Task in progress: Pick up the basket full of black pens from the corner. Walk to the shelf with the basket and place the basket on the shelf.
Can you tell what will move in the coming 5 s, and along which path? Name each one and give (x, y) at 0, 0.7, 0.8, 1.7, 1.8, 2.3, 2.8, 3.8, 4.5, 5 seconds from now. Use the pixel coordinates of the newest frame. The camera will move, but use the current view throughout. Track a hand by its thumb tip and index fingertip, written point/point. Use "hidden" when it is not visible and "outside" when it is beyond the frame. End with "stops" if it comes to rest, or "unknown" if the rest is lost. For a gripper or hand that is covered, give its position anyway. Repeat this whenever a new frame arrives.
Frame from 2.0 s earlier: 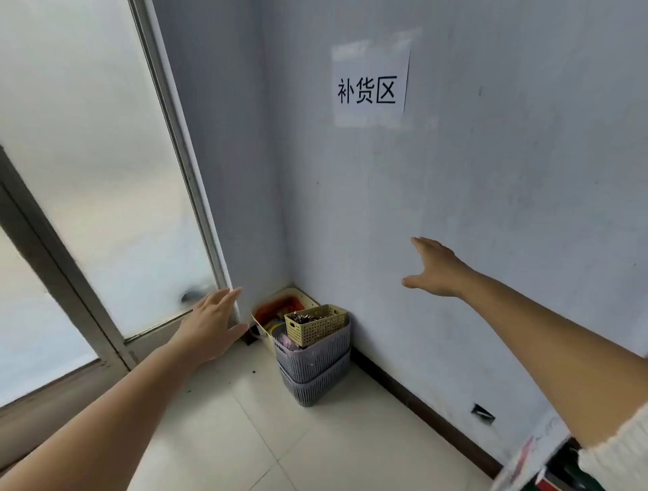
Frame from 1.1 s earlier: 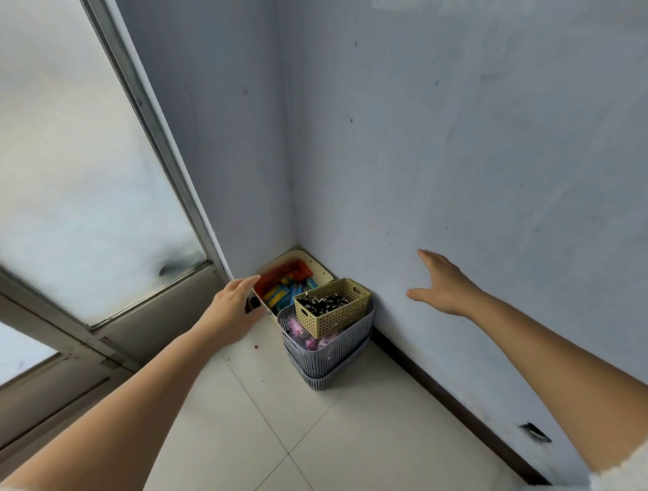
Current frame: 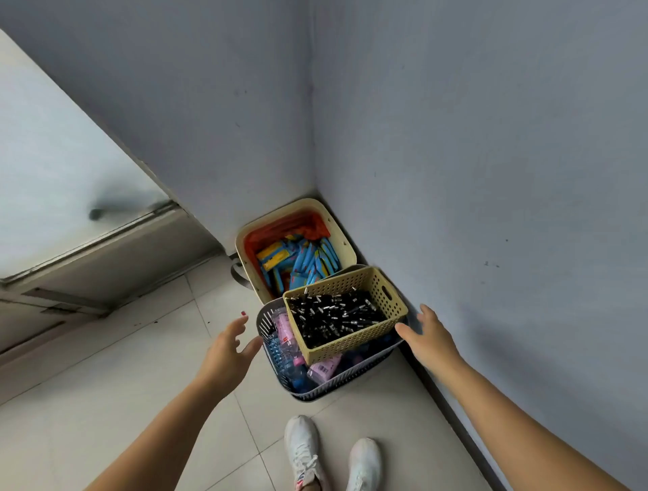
yellow perforated basket of black pens: (342, 314) (341, 313) (341, 314) (337, 311) (335, 309) (295, 304) (187, 353) hidden hidden hidden
left hand: (261, 337)/(247, 316) (297, 313)/(288, 306) (299, 312)/(292, 303) (284, 328)/(285, 304) (280, 326)/(279, 301) (209, 348)/(201, 309) outside unknown
right hand: (396, 321)/(419, 301) (381, 316)/(397, 323) (382, 315)/(391, 317) (380, 320)/(395, 302) (381, 316)/(397, 297) (366, 300)/(388, 274) (302, 325)/(319, 259) unknown

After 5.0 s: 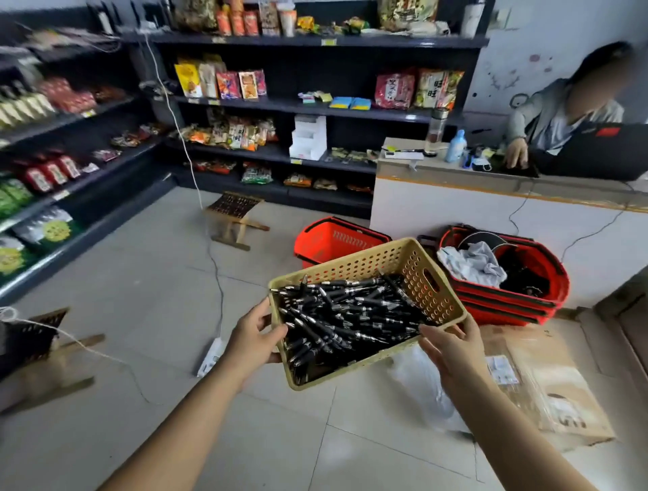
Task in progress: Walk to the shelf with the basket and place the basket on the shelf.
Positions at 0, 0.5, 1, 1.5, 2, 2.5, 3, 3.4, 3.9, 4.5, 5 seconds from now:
yellow perforated basket of black pens: (362, 312) (316, 249) (249, 194) (228, 166) (235, 135) (233, 122) (230, 106) (247, 108) (253, 107) (245, 113) (245, 122)
left hand: (286, 327)/(290, 296) (253, 277)/(250, 249) (202, 214)/(202, 192) (188, 182)/(187, 164) (204, 148)/(203, 134) (208, 132)/(207, 124) (209, 117)/(211, 109) (226, 117)/(225, 112) (234, 117)/(232, 113) (229, 124)/(225, 122) (232, 133)/(228, 132)
right hand: (420, 329)/(444, 303) (362, 260)/(374, 241) (289, 207)/(306, 195) (262, 178)/(276, 169) (263, 147)/(272, 142) (257, 133)/(268, 130) (252, 119)/(264, 116) (265, 119)/(276, 117) (271, 116)/(279, 114) (261, 123)/(268, 120) (262, 131)/(266, 127)

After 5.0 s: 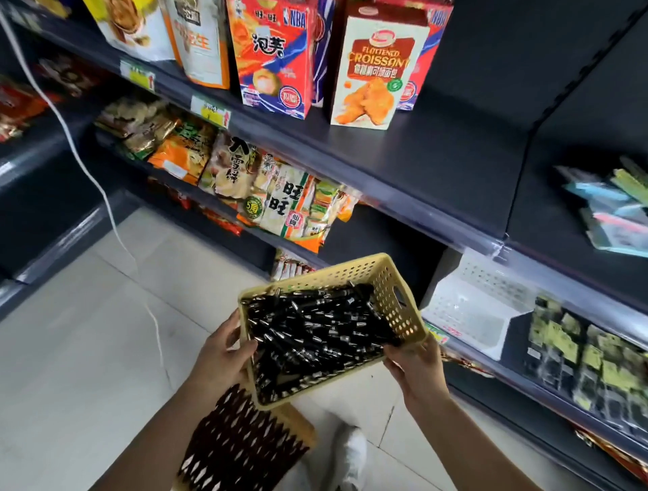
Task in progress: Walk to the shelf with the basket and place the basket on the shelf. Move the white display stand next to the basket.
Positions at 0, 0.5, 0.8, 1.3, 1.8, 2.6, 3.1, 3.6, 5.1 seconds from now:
yellow perforated basket of black pens: (326, 329) (340, 301) (343, 294) (366, 273) (382, 257) (385, 245) (383, 251) stops
left hand: (257, 342)/(243, 306) (290, 317)/(278, 295) (299, 310)/(285, 290) (340, 300)/(316, 287) (362, 303)/(343, 282) (338, 309)/(329, 282) (345, 319)/(338, 290) (412, 349)/(417, 315) outside
right hand: (385, 351)/(403, 331) (385, 313)/(395, 293) (389, 301)/(396, 282) (367, 320)/(370, 311) (398, 301)/(394, 290) (403, 278)/(402, 267) (412, 290)/(415, 290) (521, 384)/(513, 367) outside

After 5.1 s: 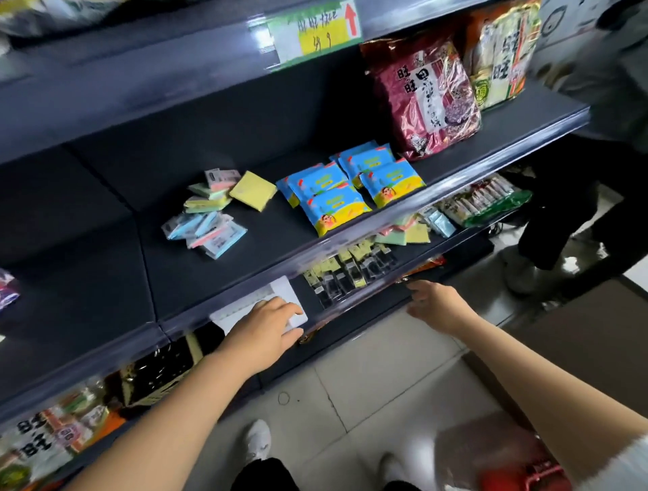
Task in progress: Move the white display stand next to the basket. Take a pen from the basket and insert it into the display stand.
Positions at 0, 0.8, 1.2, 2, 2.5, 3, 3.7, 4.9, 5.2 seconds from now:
yellow perforated basket of black pens: (162, 370) (162, 370) (162, 370) (162, 370) (154, 362) (156, 358) (156, 357) (139, 376) (139, 376)
black pen: hidden hidden hidden hidden hidden hidden hidden (157, 350) (143, 376)
black pen: hidden hidden hidden hidden hidden hidden hidden (157, 350) (143, 377)
black pen: hidden hidden hidden hidden hidden hidden hidden (157, 351) (144, 378)
left hand: (302, 322)/(305, 304) (289, 349)/(293, 335) (280, 362)/(282, 348) (130, 400)/(115, 380) (134, 387)/(134, 371) (136, 384)/(131, 367) (134, 385)/(132, 368) (135, 390)/(122, 372) (143, 395)/(124, 368)
right hand: (407, 310)/(409, 283) (338, 352)/(347, 332) (315, 362)/(318, 341) (193, 389)/(198, 364) (193, 357)/(202, 345) (203, 357)/(181, 362) (177, 362)/(163, 356) (157, 347)/(151, 350) (146, 372)/(138, 373)

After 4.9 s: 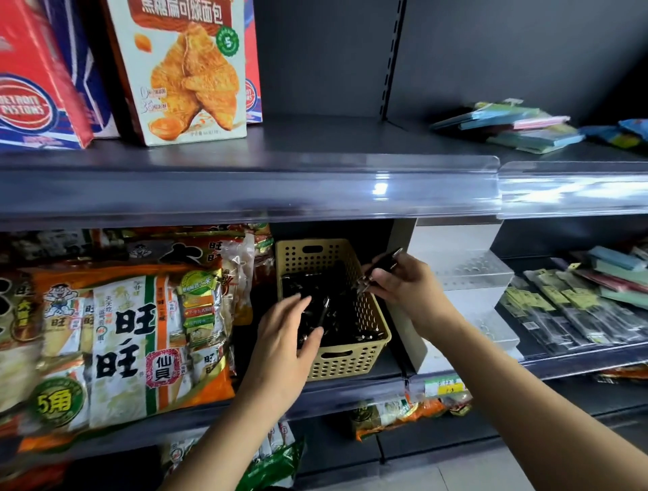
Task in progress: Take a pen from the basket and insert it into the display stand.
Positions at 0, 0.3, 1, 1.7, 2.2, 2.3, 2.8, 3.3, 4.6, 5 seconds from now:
black pen: (376, 273) (368, 293) (355, 336) (371, 358) (368, 384) (375, 361) (386, 376) (402, 385) (429, 305) (430, 306)
black pen: (376, 273) (368, 295) (360, 340) (373, 361) (367, 383) (371, 362) (378, 377) (392, 385) (368, 349) (367, 349)
black pen: (376, 275) (368, 297) (366, 344) (373, 362) (364, 383) (365, 362) (366, 375) (381, 383) (375, 353) (376, 353)
left hand: (321, 325)/(309, 288) (359, 325)/(338, 270) (357, 354)/(359, 373) (357, 373)/(359, 378) (376, 383)/(372, 350) (368, 362)/(351, 325) (382, 354)/(391, 366) (397, 364)/(401, 377) (380, 343)/(383, 340) (380, 341)/(385, 339)
right hand: (373, 273)/(373, 267) (373, 289)/(367, 281) (358, 346)/(347, 339) (376, 380)/(384, 303) (375, 387)/(383, 383) (381, 379)/(389, 393) (365, 379)/(359, 395) (394, 362)/(394, 371) (430, 301)/(433, 312) (428, 309)/(438, 319)

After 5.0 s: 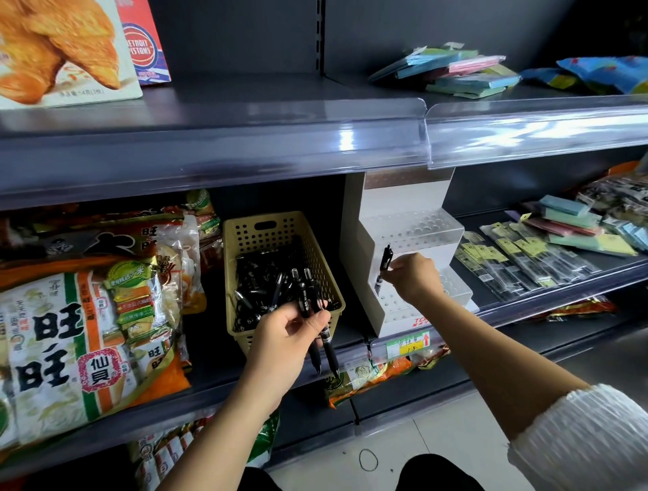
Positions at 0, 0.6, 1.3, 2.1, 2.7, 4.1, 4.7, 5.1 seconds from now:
black pen: (308, 322) (331, 330) (405, 247) (391, 271) stops
black pen: (322, 324) (317, 333) (324, 327) (328, 320) (340, 326) (402, 261) (400, 264) (396, 265)
left hand: (326, 311)/(330, 309) (338, 319)/(340, 326) (339, 317)/(322, 305) (340, 313)/(331, 307) (353, 322)/(338, 317) (307, 317)/(320, 312) (305, 315)/(314, 308) (242, 301)/(234, 278)
right hand: (383, 273)/(394, 281) (328, 310)/(331, 312) (413, 237)/(410, 244) (398, 264)/(401, 270) (333, 312)/(347, 314) (407, 253)/(408, 263) (402, 265)/(405, 255) (282, 309)/(286, 274)

